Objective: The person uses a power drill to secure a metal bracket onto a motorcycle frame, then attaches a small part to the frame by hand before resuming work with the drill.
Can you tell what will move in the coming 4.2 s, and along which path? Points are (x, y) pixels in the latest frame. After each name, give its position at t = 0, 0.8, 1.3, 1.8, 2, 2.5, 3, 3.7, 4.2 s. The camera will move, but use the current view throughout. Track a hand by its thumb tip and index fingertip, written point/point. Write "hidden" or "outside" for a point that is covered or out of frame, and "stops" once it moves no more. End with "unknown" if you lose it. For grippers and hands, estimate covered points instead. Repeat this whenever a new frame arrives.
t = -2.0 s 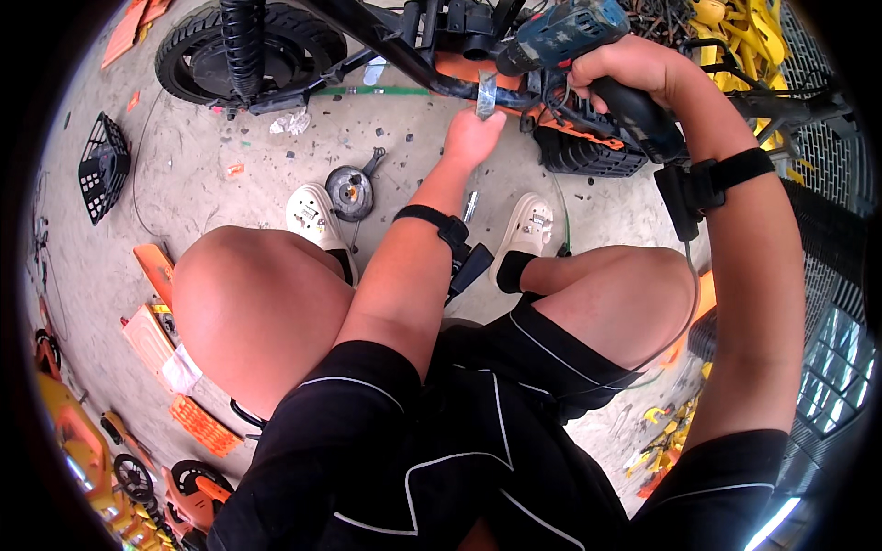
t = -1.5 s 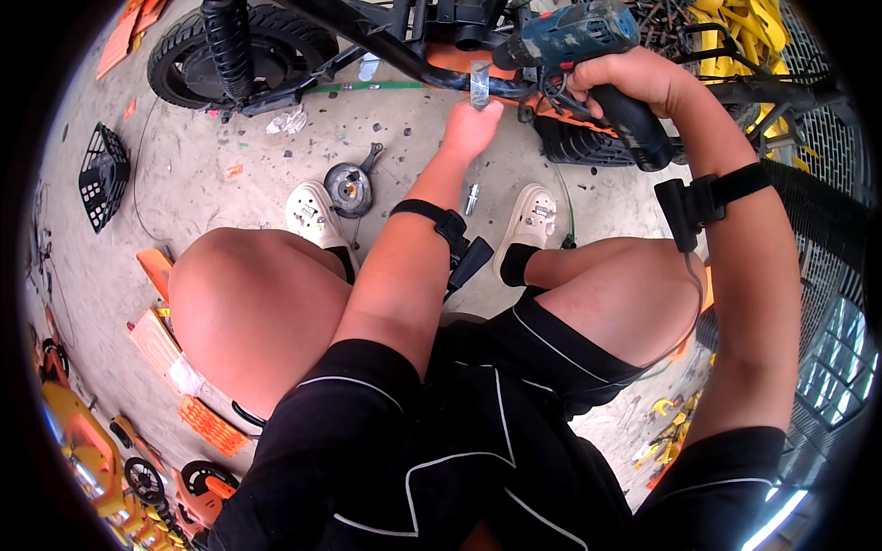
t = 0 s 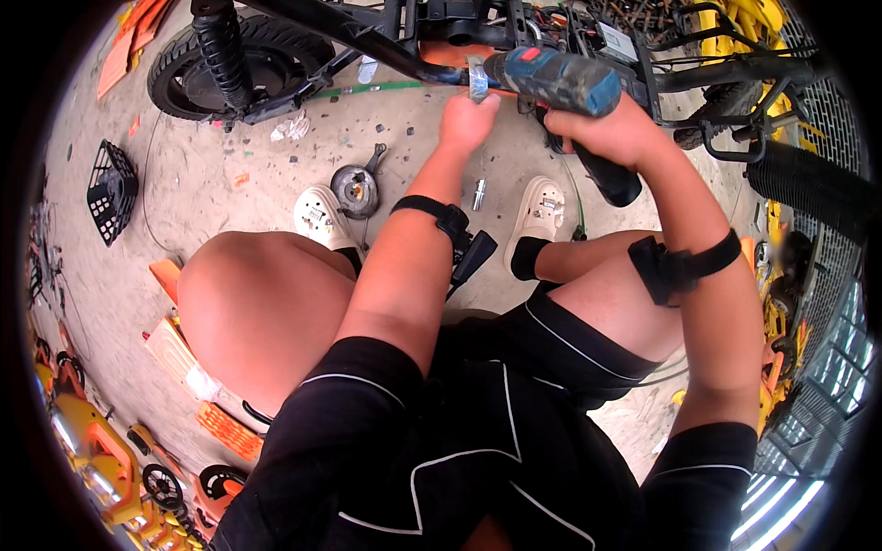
blue cordless power drill: (558, 85) (538, 130) (529, 140) (511, 153) (511, 156) (508, 160) (504, 161) (649, 135) (768, 208)
curved metal bracket (brake shoe): (477, 79) (478, 77) (478, 77) (477, 75) (477, 76) (478, 77) (475, 77) (488, 83) (393, 175)
left hand: (493, 96)/(487, 106) (496, 96)/(486, 104) (491, 102)/(487, 103) (483, 106)/(481, 105) (485, 105)/(483, 109) (486, 104)/(482, 112) (489, 103)/(483, 107) (496, 112)/(484, 118) (400, 196)/(384, 192)
right hand: (547, 122)/(545, 109) (529, 162)/(532, 94) (524, 172)/(526, 98) (518, 185)/(523, 108) (519, 184)/(523, 109) (512, 189)/(524, 113) (512, 189)/(522, 112) (611, 155)/(652, 96) (737, 191)/(749, 149)

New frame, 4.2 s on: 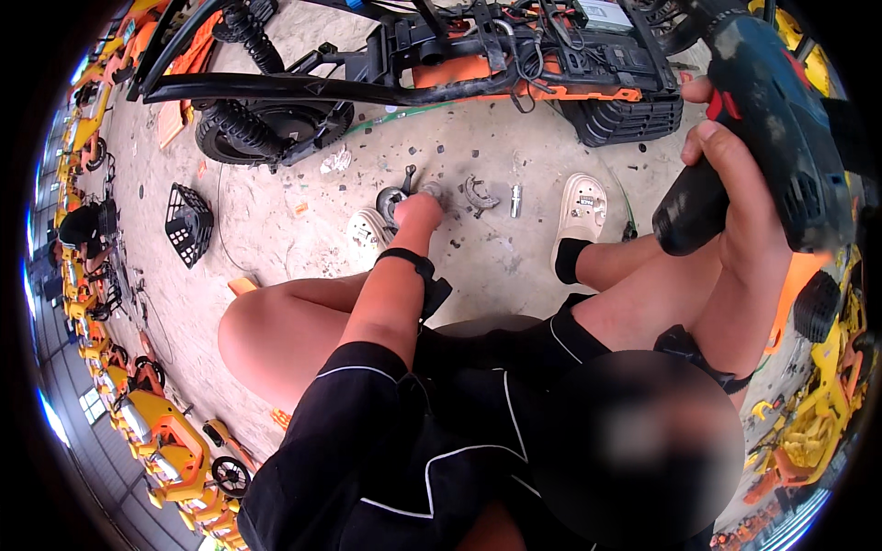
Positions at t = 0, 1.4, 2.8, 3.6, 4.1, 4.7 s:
blue cordless power drill: (765, 138) (696, 82) (579, 102) (546, 119) (536, 120) (531, 122)
curved metal bracket (brake shoe): (431, 191) (476, 126) (344, 125) (368, 117) (371, 111) (374, 111)
left hand: (440, 210)/(426, 209) (480, 155)/(463, 158) (376, 122)/(376, 147) (388, 111)/(389, 148) (396, 112)/(393, 141) (401, 117)/(393, 142)
right hand: (711, 126)/(709, 63) (663, 44)/(658, 39) (536, 110)/(535, 100) (519, 137)/(514, 128) (519, 141)/(512, 129) (517, 143)/(508, 136)

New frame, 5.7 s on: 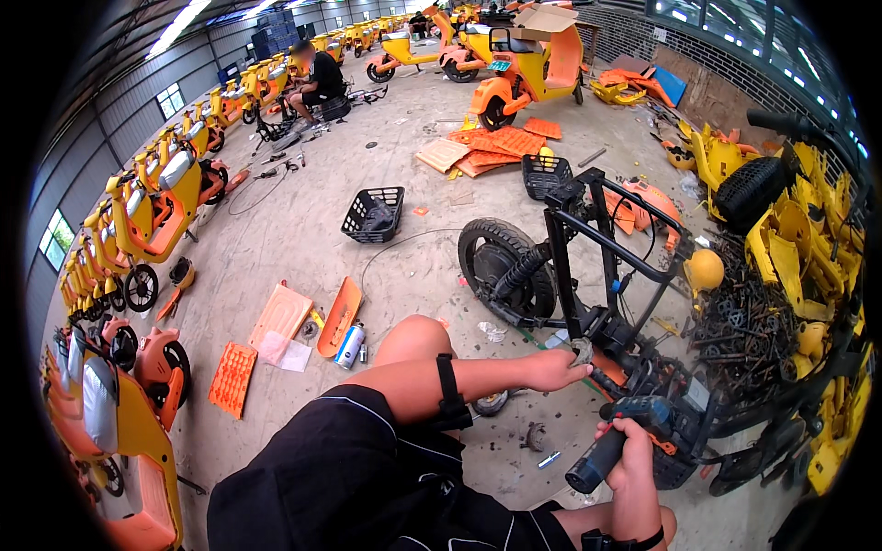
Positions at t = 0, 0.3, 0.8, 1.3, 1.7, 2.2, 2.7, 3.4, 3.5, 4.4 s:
blue cordless power drill: (630, 419) (630, 420) (628, 421) (709, 415) (712, 423) (692, 428) (686, 424) (682, 423) (681, 423) (646, 445)
curved metal bracket (brake shoe): (582, 353) (583, 353) (582, 352) (588, 341) (587, 340) (590, 343) (587, 340) (598, 336) (598, 333) (593, 316)
left hand: (591, 370)/(566, 372) (592, 370)/(566, 373) (593, 370)/(565, 373) (595, 360)/(570, 365) (593, 358)/(570, 362) (598, 362)/(572, 366) (595, 360)/(570, 363) (592, 372)/(574, 357) (595, 363)/(574, 350) (600, 338)/(598, 350)
right hand: (617, 421)/(613, 418) (617, 422)/(613, 418) (616, 423)/(612, 418) (699, 419)/(701, 394) (719, 407)/(710, 389) (691, 411)/(690, 411) (681, 409)/(683, 408) (675, 410)/(678, 408) (675, 410)/(677, 407) (620, 441)/(620, 425)

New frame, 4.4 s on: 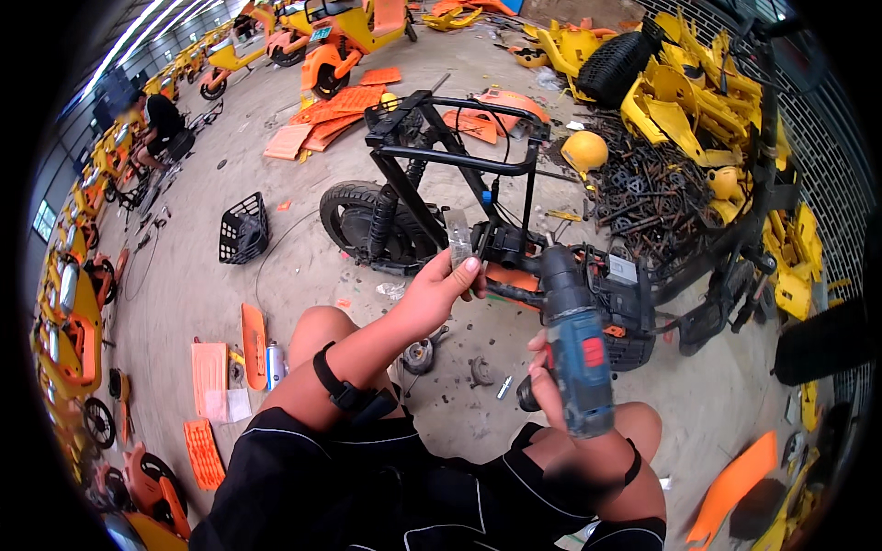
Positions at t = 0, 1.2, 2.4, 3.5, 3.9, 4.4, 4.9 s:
blue cordless power drill: (576, 351) (531, 373) (565, 343) (562, 344) (559, 339) (560, 344) (545, 334)
curved metal bracket (brake shoe): (459, 240) (453, 235) (461, 258) (458, 263) (457, 262) (458, 257) (446, 261)
left hand: (474, 260)/(480, 272) (468, 273)/(463, 263) (451, 295)/(432, 287) (442, 298)/(426, 289) (439, 298)/(424, 290) (440, 295)/(424, 286) (428, 294)/(412, 285)
right hand: (544, 359)/(537, 341) (513, 372)/(508, 348) (556, 363)/(533, 329) (548, 364)/(527, 334) (549, 357)/(525, 332) (550, 380)/(528, 328) (525, 368)/(512, 357)

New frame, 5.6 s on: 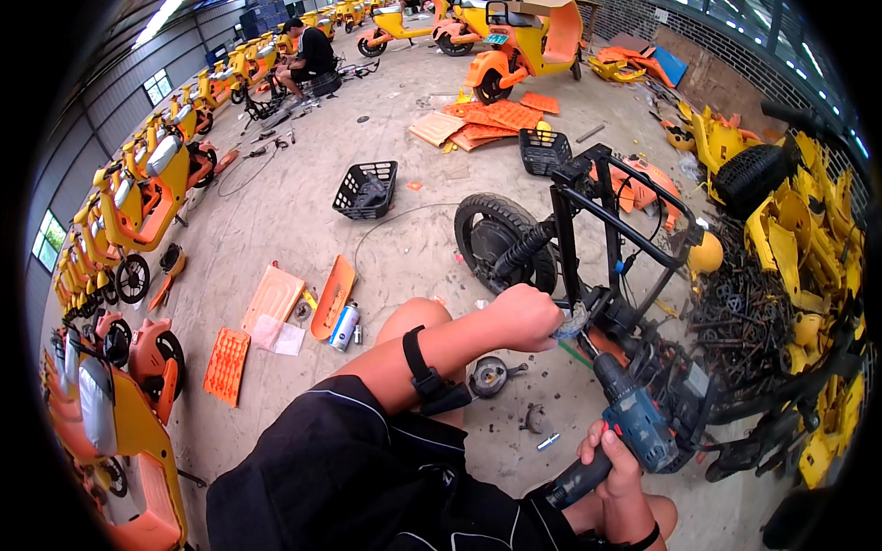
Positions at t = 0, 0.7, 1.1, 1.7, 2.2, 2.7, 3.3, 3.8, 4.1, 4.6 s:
blue cordless power drill: (628, 417) (634, 427) (639, 430) (638, 427) (636, 425) (638, 430) (627, 432) (610, 431) (598, 431) (590, 434)
left hand: (547, 343)/(535, 325) (546, 340)/(535, 324) (551, 337)/(541, 321) (553, 338)/(539, 321) (551, 336)/(539, 321) (565, 339)/(552, 328) (578, 339)/(559, 337) stops
right hand: (609, 432)/(595, 439) (602, 440)/(597, 439) (605, 446)/(609, 425) (608, 437)/(600, 439) (603, 436)/(598, 439) (604, 438)/(600, 440) (589, 443)/(594, 440) (577, 442)/(615, 394) (573, 442)/(617, 392) (557, 464)/(618, 391)

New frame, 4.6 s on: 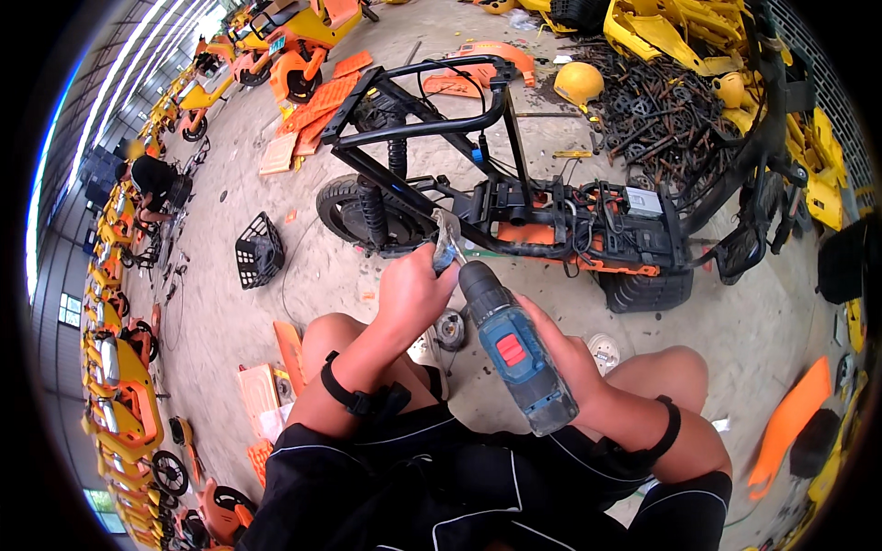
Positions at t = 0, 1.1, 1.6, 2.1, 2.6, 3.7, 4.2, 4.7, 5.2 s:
blue cordless power drill: (520, 353) (502, 359) (499, 360) (500, 360) (504, 361) (499, 368) (505, 363) (500, 364) (498, 364)
right hand: (509, 401)/(519, 291) (508, 388)/(511, 293) (504, 388)/(509, 292) (509, 388)/(511, 291) (509, 389)/(513, 292) (513, 385)/(508, 300) (509, 389)/(511, 294) (512, 386)/(508, 295) (515, 376)/(507, 295)

